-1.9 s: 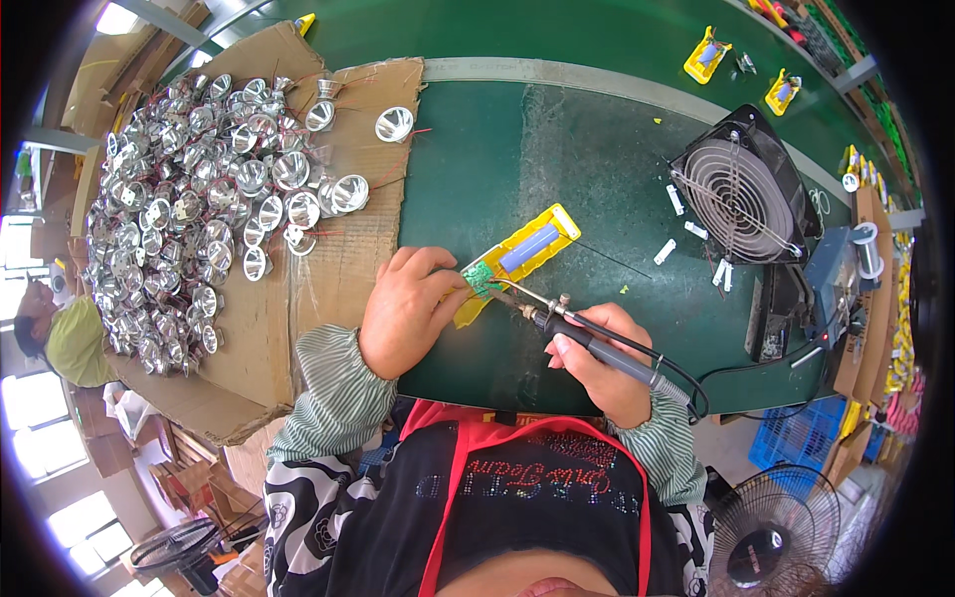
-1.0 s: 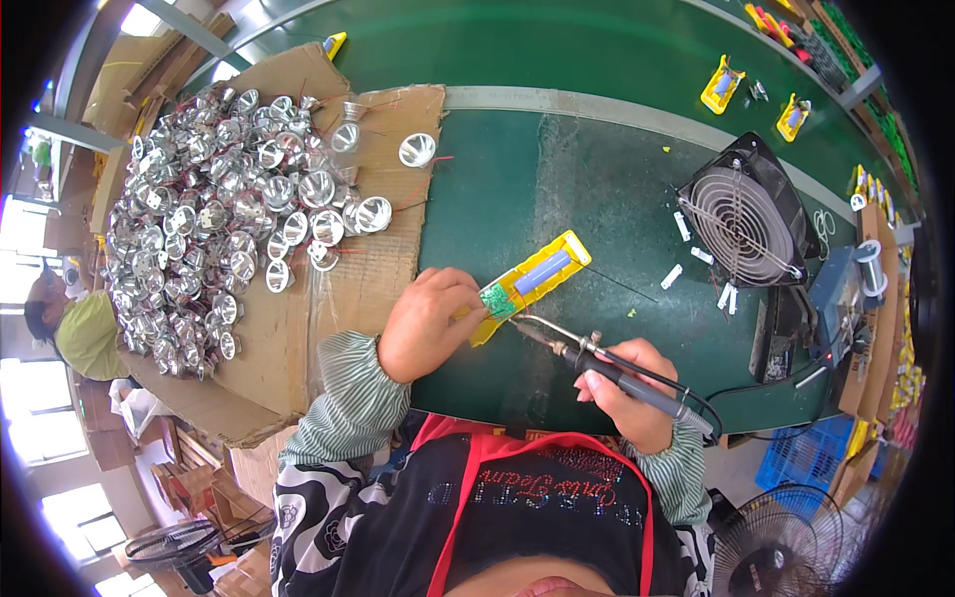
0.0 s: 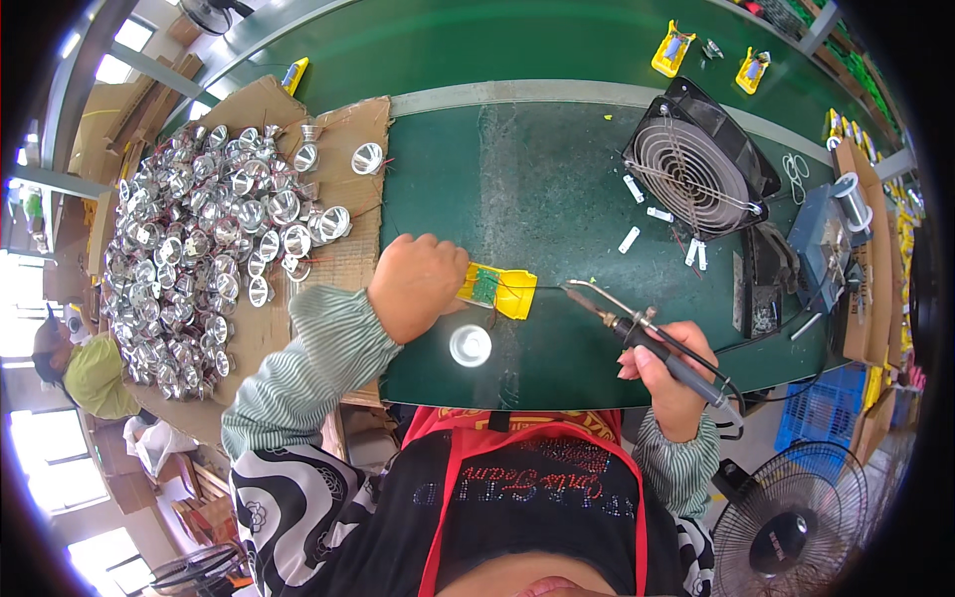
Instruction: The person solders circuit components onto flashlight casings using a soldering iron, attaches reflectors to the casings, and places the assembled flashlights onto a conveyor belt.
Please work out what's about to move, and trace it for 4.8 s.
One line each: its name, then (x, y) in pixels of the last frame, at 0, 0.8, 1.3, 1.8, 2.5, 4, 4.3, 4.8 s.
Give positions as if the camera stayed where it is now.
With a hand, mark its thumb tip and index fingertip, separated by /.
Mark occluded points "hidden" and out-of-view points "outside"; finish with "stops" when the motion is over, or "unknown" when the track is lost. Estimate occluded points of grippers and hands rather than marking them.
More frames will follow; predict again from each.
soldering iron: (654, 348) (605, 334) (593, 331) (607, 327) (631, 334) (656, 297) (664, 303) (670, 323)
yellow flashlight casing: (475, 284) (470, 277) (469, 276) (468, 274) (466, 272) (607, 30) stops
yellow flashlight casing: (294, 75) (294, 75) (294, 75) (294, 75) (294, 75) (315, 74) (372, 57) (503, 245)
left hand: (455, 301)/(447, 271) (470, 291)/(466, 286) (468, 295)/(466, 288) (468, 295)/(466, 288) (432, 273)/(442, 243) (313, 95)/(299, 71) (370, 81)/(357, 38) (481, 306)/(495, 238)
right hand: (638, 350)/(647, 334) (582, 335)/(590, 322) (564, 331)/(568, 316) (583, 329)/(591, 314) (605, 329)/(612, 316) (633, 289)/(644, 278) (641, 295)/(653, 284) (649, 318)/(657, 305)

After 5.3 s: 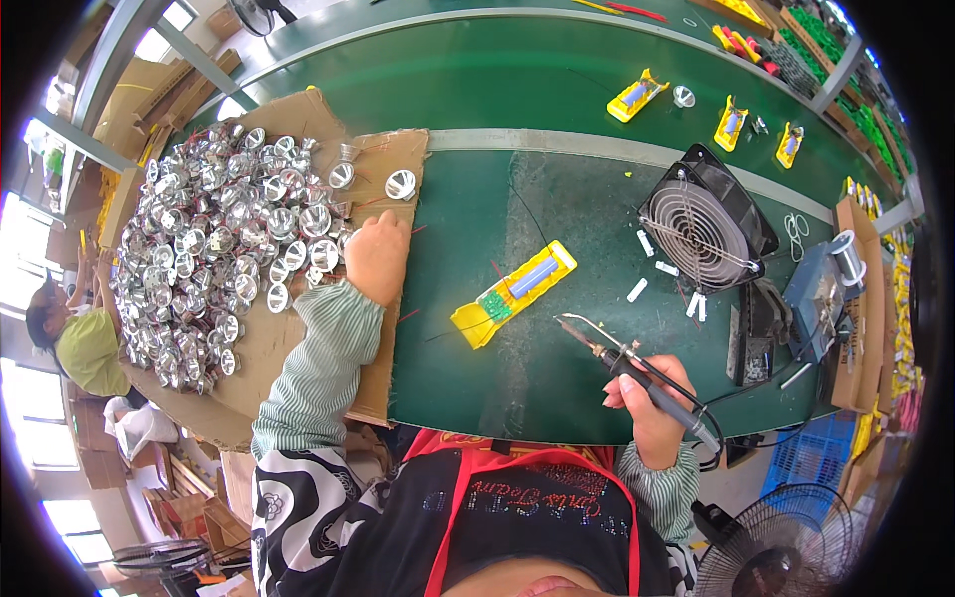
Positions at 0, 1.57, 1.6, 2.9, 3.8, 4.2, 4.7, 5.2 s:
soldering iron: (645, 384) (587, 353) (586, 354) (604, 367) (597, 361) (618, 365) (644, 384) (658, 380)
yellow flashlight casing: (515, 293) (515, 293) (515, 293) (515, 293) (515, 293) (515, 293) (517, 288) (485, 297)
silver reflector: (349, 243) hidden hidden (453, 347) hidden hidden (578, 304) (578, 304)
left hand: (398, 244)/(397, 238) (476, 314)/(470, 311) (476, 314)/(470, 311) (476, 317)/(468, 312) (472, 325)/(470, 322) (474, 323)/(471, 318) (501, 284)/(541, 296) (452, 316)/(460, 283)
right hand: (623, 379)/(632, 367) (560, 349)/(565, 336) (561, 349)/(566, 336) (574, 364)/(581, 346) (565, 359)/(572, 345) (592, 362)/(600, 345) (616, 373)/(624, 358) (630, 367)/(639, 349)

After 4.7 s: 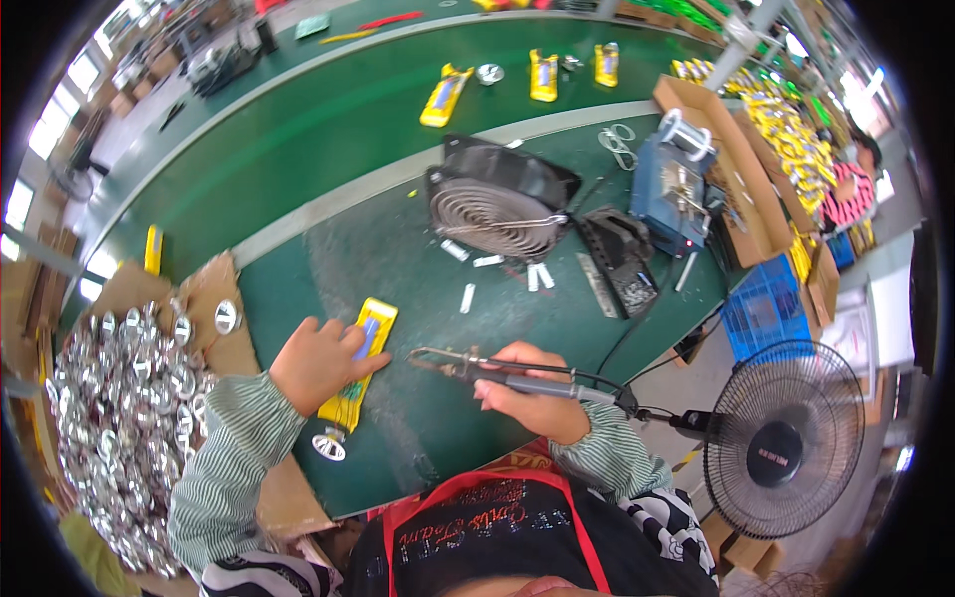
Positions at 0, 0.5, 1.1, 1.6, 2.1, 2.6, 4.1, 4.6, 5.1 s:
soldering iron: (516, 382) (523, 375) (489, 380) (467, 379) (462, 378) (485, 373) (519, 335) (505, 336) (510, 343)
yellow flashlight casing: (360, 358) (343, 378) (342, 381) (335, 381) (334, 380) (335, 381) (360, 103) (379, 106) (379, 106)
silver reflector: (328, 445) (328, 445) (328, 445) (328, 445) (328, 445) (328, 445) (383, 67) (399, 69) (399, 69)
yellow flashlight casing: (154, 248) (154, 248) (154, 248) (154, 248) (154, 248) (154, 248) (154, 248) (173, 240) (196, 206)
left hand: (346, 360)/(386, 352) (327, 407)/(316, 377) (352, 388)/(345, 381) (350, 388)/(346, 385) (349, 388)/(345, 385) (349, 388)/(345, 386) (374, 115)/(353, 114) (174, 249)/(161, 255) (196, 216)/(188, 209)
right hand: (482, 387)/(483, 370) (487, 380)/(487, 358) (462, 389)/(463, 371) (440, 389)/(440, 375) (435, 390)/(435, 376) (458, 382)/(459, 364) (486, 339)/(493, 327) (472, 340)/(477, 328) (474, 349)/(479, 336)

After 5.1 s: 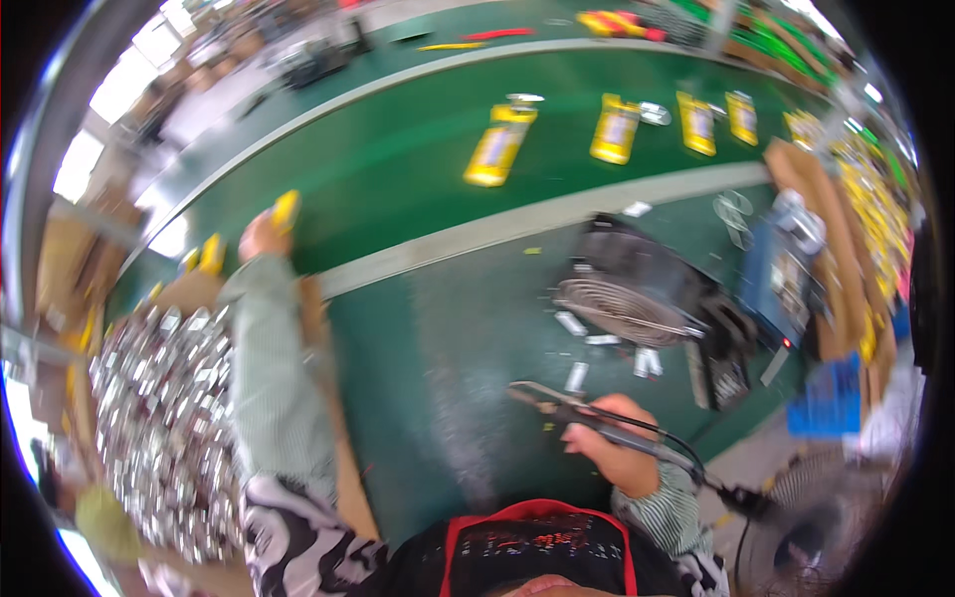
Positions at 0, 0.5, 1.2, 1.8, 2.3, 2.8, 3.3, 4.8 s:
soldering iron: (609, 430) (619, 435) (623, 450) (617, 446) (623, 451) (610, 451) (605, 456) (526, 455)
yellow flashlight casing: (281, 218) (366, 371) (405, 404) (413, 388) (423, 413) (432, 422) stops
silver reflector: (308, 351) (308, 351) (308, 351) (308, 351) (308, 351) (360, 405) (373, 458) hidden
left hand: (279, 222)/(270, 213) (381, 349)/(377, 343) (415, 369)/(407, 351) (414, 372)/(408, 353) (434, 429)/(410, 382) (339, 420)/(340, 403) (361, 439)/(365, 429) (413, 450)/(408, 451)
right hand: (573, 431)/(579, 417) (592, 437)/(600, 421) (593, 451)/(599, 435) (585, 447)/(593, 430) (596, 456)/(602, 438) (583, 458)/(589, 437) (577, 462)/(584, 442) (498, 460)/(500, 447)

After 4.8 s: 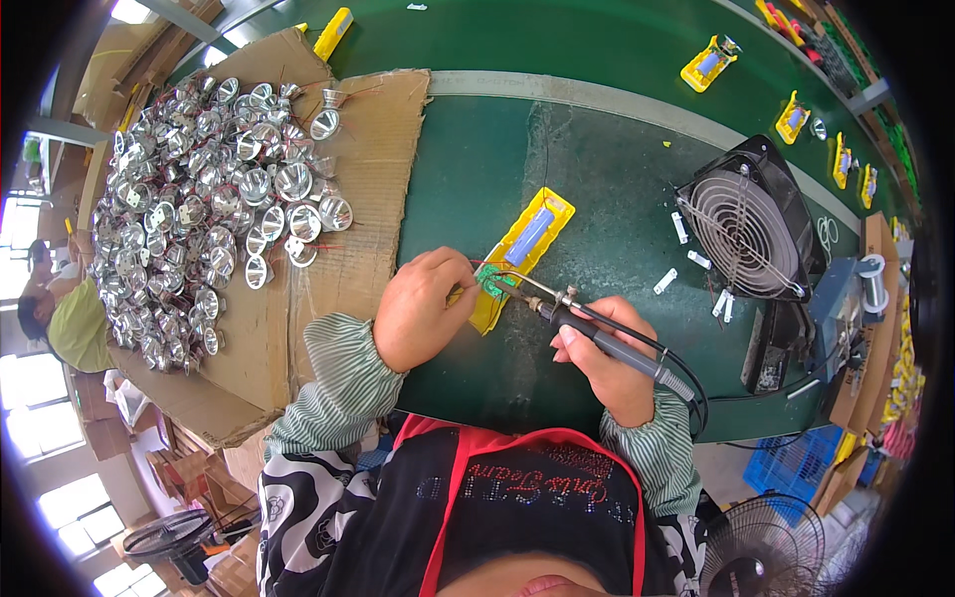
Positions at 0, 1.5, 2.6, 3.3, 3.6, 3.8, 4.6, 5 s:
soldering iron: (598, 337) (619, 351) (638, 353) (680, 366) (700, 365) (688, 370) (625, 362) (617, 356)
yellow flashlight casing: (518, 257) (518, 257) (518, 257) (512, 266) (499, 287) stops
left hand: (471, 288)/(465, 287) (474, 299)/(469, 291) (474, 301)/(469, 293) (487, 266)/(524, 261) (489, 313)/(479, 273) (487, 305)/(490, 284) (496, 298)/(491, 294) (491, 299)/(491, 293)
right hand: (567, 332)/(574, 318) (588, 347)/(597, 328) (608, 348)/(617, 330) (657, 356)/(668, 339) (676, 357)/(689, 340) (661, 364)/(677, 342) (594, 356)/(601, 340) (585, 351)/(592, 338)

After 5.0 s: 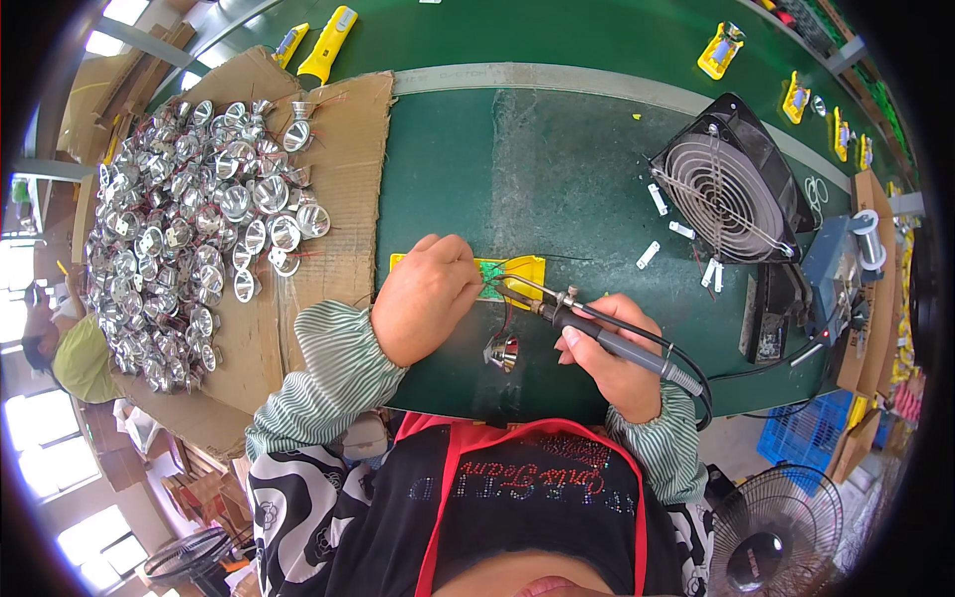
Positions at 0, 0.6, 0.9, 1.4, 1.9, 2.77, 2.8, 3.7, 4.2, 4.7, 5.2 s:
soldering iron: (603, 336) (625, 339) (642, 342) (659, 343) (683, 326) (679, 303) (679, 304) (681, 342) (672, 343) (662, 345) (646, 345)
yellow flashlight casing: (475, 278) (479, 280) (476, 281) (478, 286) (558, 76) (646, 29) stops
silver reflector: (503, 352) (503, 352) (503, 352) (503, 352) (624, 111) (696, 28) stops
yellow flashlight casing: (328, 46) (328, 46) (328, 46) (328, 46) (328, 46) (366, 22) (370, 21) (476, 220) (500, 246) (491, 243) (491, 243)
silver reflector: (303, 110) (303, 110) (303, 110) (303, 110) (303, 110) (303, 110) (303, 110) (303, 110) (303, 110) (338, 175) (398, 280)
left hand: (471, 290)/(470, 283) (474, 281)/(466, 281) (475, 282)/(464, 283) (451, 284)/(456, 266) (541, 112)/(513, 90) (376, 36)/(357, 39) (381, 34)/(361, 37) (476, 261)/(472, 206) (487, 271)/(478, 226) (343, 101)/(342, 98) (413, 242)/(405, 238)
right hand: (570, 334)/(576, 320) (590, 335)/(599, 321) (611, 333)/(618, 316) (631, 336)/(640, 319) (656, 313)/(665, 302) (653, 291)/(661, 283) (653, 292)/(662, 284) (655, 331)/(665, 318) unknown

